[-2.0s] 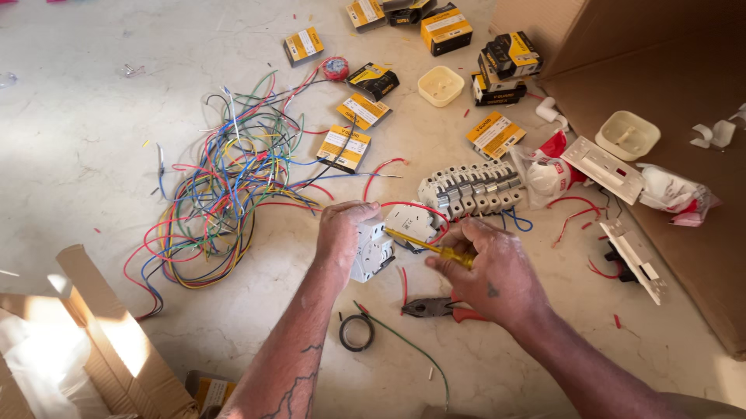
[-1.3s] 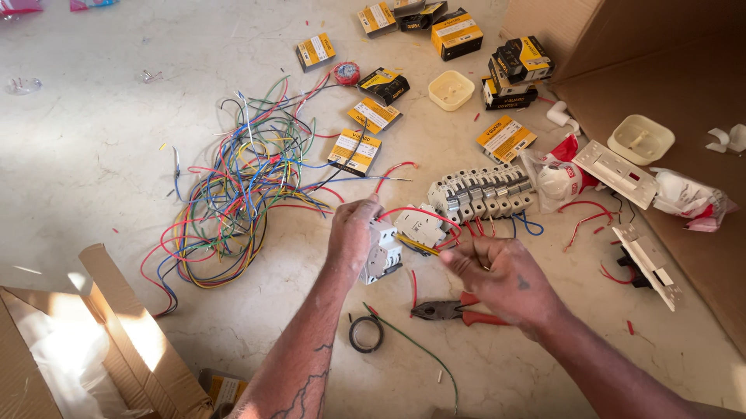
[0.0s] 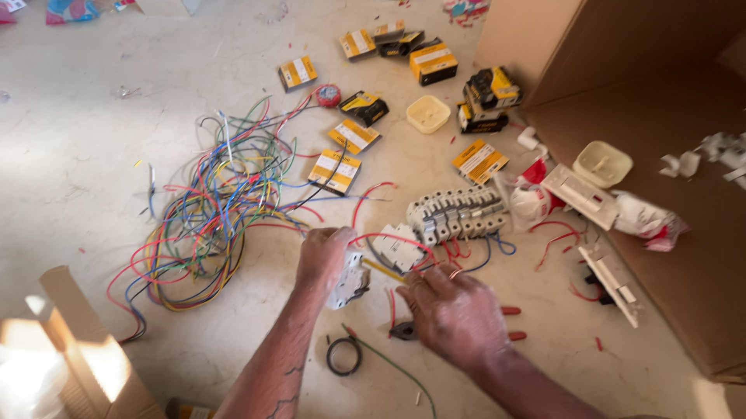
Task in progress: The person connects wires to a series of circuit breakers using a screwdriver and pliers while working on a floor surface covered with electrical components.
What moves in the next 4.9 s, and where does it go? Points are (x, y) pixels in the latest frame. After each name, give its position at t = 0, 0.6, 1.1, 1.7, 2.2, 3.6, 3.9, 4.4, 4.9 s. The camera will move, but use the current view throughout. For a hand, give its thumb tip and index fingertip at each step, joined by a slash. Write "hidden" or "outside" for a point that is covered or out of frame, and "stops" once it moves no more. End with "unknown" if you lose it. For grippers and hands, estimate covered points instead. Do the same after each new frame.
yellow screwdriver: (396, 276) (395, 277) (404, 280) (406, 297) (405, 265) (406, 287) (401, 266) (404, 261) (408, 268)
white double-pole circuit breaker: (349, 280) (344, 282) (350, 278) (358, 290) (358, 284) (363, 290) (350, 287) (357, 287) (360, 287)
red jumper wire: (389, 236) (389, 239) (392, 234) (401, 255) (391, 235) (399, 250) (379, 237) (384, 233) (392, 237)
left hand: (349, 231)/(352, 250) (344, 233)/(347, 253) (349, 229)/(354, 246) (362, 243)/(359, 257) (345, 235)/(352, 251) (357, 243)/(358, 254) (338, 243)/(345, 261) (344, 236)/(351, 256) (353, 234)/(358, 250)
right hand: (404, 296)/(410, 283) (403, 295)/(412, 282) (407, 295)/(414, 286) (411, 293)/(410, 320) (421, 273)/(421, 263) (412, 288)/(426, 305) (412, 274)/(413, 261) (417, 266)/(418, 255) (418, 278)/(424, 264)

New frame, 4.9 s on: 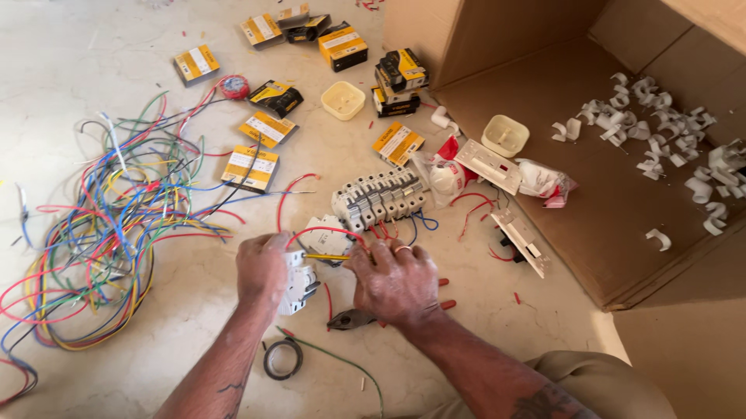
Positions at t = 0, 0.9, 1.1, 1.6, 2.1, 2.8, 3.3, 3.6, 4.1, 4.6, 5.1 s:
yellow screwdriver: (338, 257) (335, 260) (347, 251) (385, 238) (400, 261) (409, 273) stops
white double-pole circuit breaker: (298, 284) (308, 281) (315, 274) (312, 251) (310, 254) (335, 259) (335, 239) (332, 221) stops
row of wired circuit breakers: (379, 198) (379, 198) (379, 198) (379, 198) (379, 198) (379, 198) (379, 198) (379, 198) (383, 197) (379, 206) (363, 212)
red jumper wire: (325, 229) (335, 226) (350, 226) (342, 222) (334, 230) (339, 231) (338, 213) (330, 204) (329, 208) (336, 211) (329, 215)
left hand: (284, 232)/(292, 247) (294, 232)/(301, 254) (322, 222)/(322, 246) (316, 224)/(307, 237) (324, 253)/(284, 233) (336, 240)/(323, 246) (317, 224)/(300, 234) (342, 244)/(320, 214) (325, 243)/(317, 239) (318, 253)/(320, 222) (344, 265)/(323, 179)
right hand: (353, 265)/(357, 251) (358, 259)/(376, 259) (364, 256)/(379, 252) (407, 248)/(419, 234) (426, 267)/(427, 252) (360, 261)/(354, 246) (351, 266)/(346, 239) (358, 261)/(351, 226) (417, 200)/(428, 173) (417, 233)/(422, 186) (400, 254)/(388, 174)

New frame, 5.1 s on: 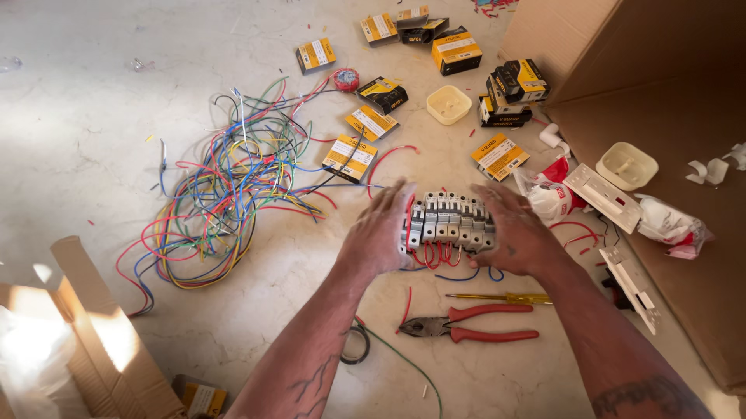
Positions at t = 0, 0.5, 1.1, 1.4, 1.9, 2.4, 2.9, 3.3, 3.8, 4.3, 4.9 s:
row of wired circuit breakers: (452, 220) (453, 217) (456, 233) (457, 232) (452, 230) (449, 228) (445, 228) (445, 224) (440, 221) (439, 228) (435, 229)
red jumper wire: (409, 215) (415, 213) (422, 226) (422, 227) (416, 226) (413, 225) (402, 229) (413, 221) (377, 219) (388, 252) (375, 226)
left hand: (415, 268)/(413, 179) (416, 262)/(420, 181) (416, 275)/(424, 211) (415, 277)/(420, 197) (413, 273)/(417, 205) (402, 263)/(419, 206) (406, 264)/(404, 210) (428, 271)/(410, 198) (392, 243)/(403, 198) (404, 284)/(399, 190) (383, 242)/(404, 198)
right hand: (473, 269)/(477, 185) (466, 273)/(452, 188) (452, 279)/(451, 205) (448, 270)/(449, 203) (437, 264)/(455, 202) (436, 263)/(456, 200) (439, 265)/(452, 200) (434, 251)/(443, 195) (419, 246)/(442, 199) (418, 265)/(426, 198) (418, 265)/(418, 197)

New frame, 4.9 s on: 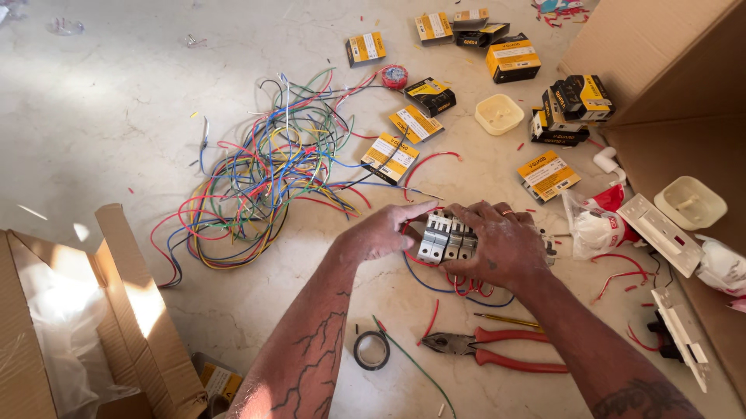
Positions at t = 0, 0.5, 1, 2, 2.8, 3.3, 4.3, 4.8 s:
white double-pole circuit breaker: (435, 237) (434, 237) (435, 238) (440, 241) (450, 226) (452, 225) (464, 228) (450, 224)
row of wired circuit breakers: (467, 242) (467, 242) (465, 240) (484, 246) (500, 235) stops
red jumper wire: (403, 229) (406, 211) hidden hidden (408, 222) stops
left hand: (409, 247)/(436, 204) (411, 209)/(410, 212) (411, 250)/(417, 204) (449, 190)/(416, 193) (432, 266)/(429, 191) (461, 289)/(439, 195) (467, 279)/(478, 180) (472, 267)/(474, 200)
right hand: (444, 276)/(452, 206) (431, 270)/(450, 208) (428, 268)/(449, 201) (485, 207)/(508, 169) (509, 257)/(534, 206) (513, 280)/(528, 208) (514, 283)/(520, 209) (528, 283)/(520, 211)

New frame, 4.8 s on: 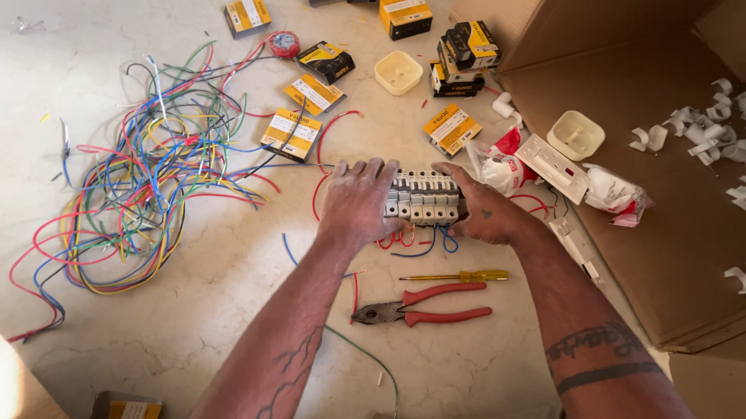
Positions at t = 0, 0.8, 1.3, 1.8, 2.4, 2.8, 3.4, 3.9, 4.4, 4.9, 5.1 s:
white double-pole circuit breaker: (366, 193) (344, 190) (348, 196) stops
row of wired circuit breakers: (425, 197) (428, 199) (431, 198) (434, 200) (436, 197) (436, 197) (433, 194) (409, 196) stops
left hand: (401, 232)/(392, 165) (428, 237)/(414, 167) (438, 240)/(439, 157) (448, 235)/(447, 169) (446, 229)/(447, 170) (447, 230)/(447, 171) (452, 229)/(449, 161) (399, 195)/(382, 168) (377, 282)/(371, 249) (365, 282)/(360, 240) (370, 287)/(365, 239)
right hand: (455, 237)/(438, 168) (452, 231)/(439, 164) (439, 243)/(452, 216) (435, 264)/(459, 218) (455, 242)/(447, 256) (452, 250)/(458, 256) (495, 259)/(499, 250) (454, 227)/(461, 217) (467, 241)/(478, 229) (474, 235)/(484, 212) (467, 235)/(478, 176)

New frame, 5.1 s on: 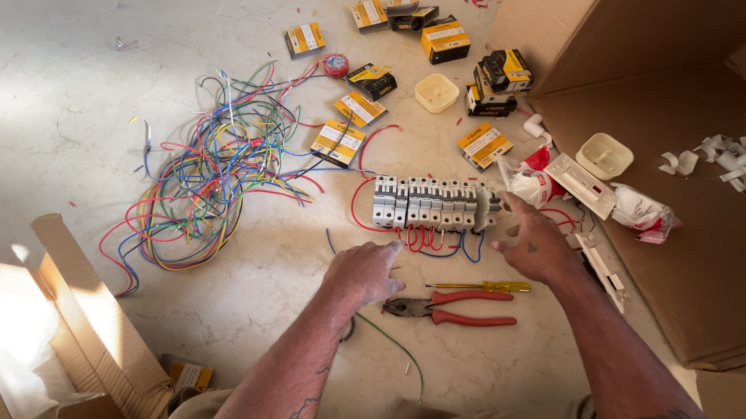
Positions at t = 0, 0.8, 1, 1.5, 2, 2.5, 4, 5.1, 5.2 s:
yellow screwdriver: (481, 286) (481, 286) (481, 286) (480, 286) (464, 246) (476, 210) (416, 193) hidden hidden
white double-pole circuit breaker: (386, 201) (386, 201) (386, 201) (386, 201) (386, 201) (386, 201) (386, 201) (385, 183) (387, 182)
row of wired circuit breakers: (439, 204) (439, 204) (439, 204) (439, 204) (439, 204) (439, 204) (439, 204) (459, 220) (458, 220)
left hand: (397, 289)/(395, 244) (384, 272)/(392, 239) (383, 268)/(398, 237) (387, 274)/(401, 239) (394, 275)/(405, 242) (401, 277)/(408, 244) (405, 224)/(404, 207) (426, 211)/(433, 178) (420, 211)/(434, 185)
right hand: (493, 247)/(507, 192) (484, 246)/(496, 191) (519, 252)/(515, 228) (519, 289)/(510, 280) (482, 240)/(483, 235) (482, 207)/(509, 152) (441, 195)/(446, 191) (439, 208)/(435, 194) (440, 201)/(441, 188)

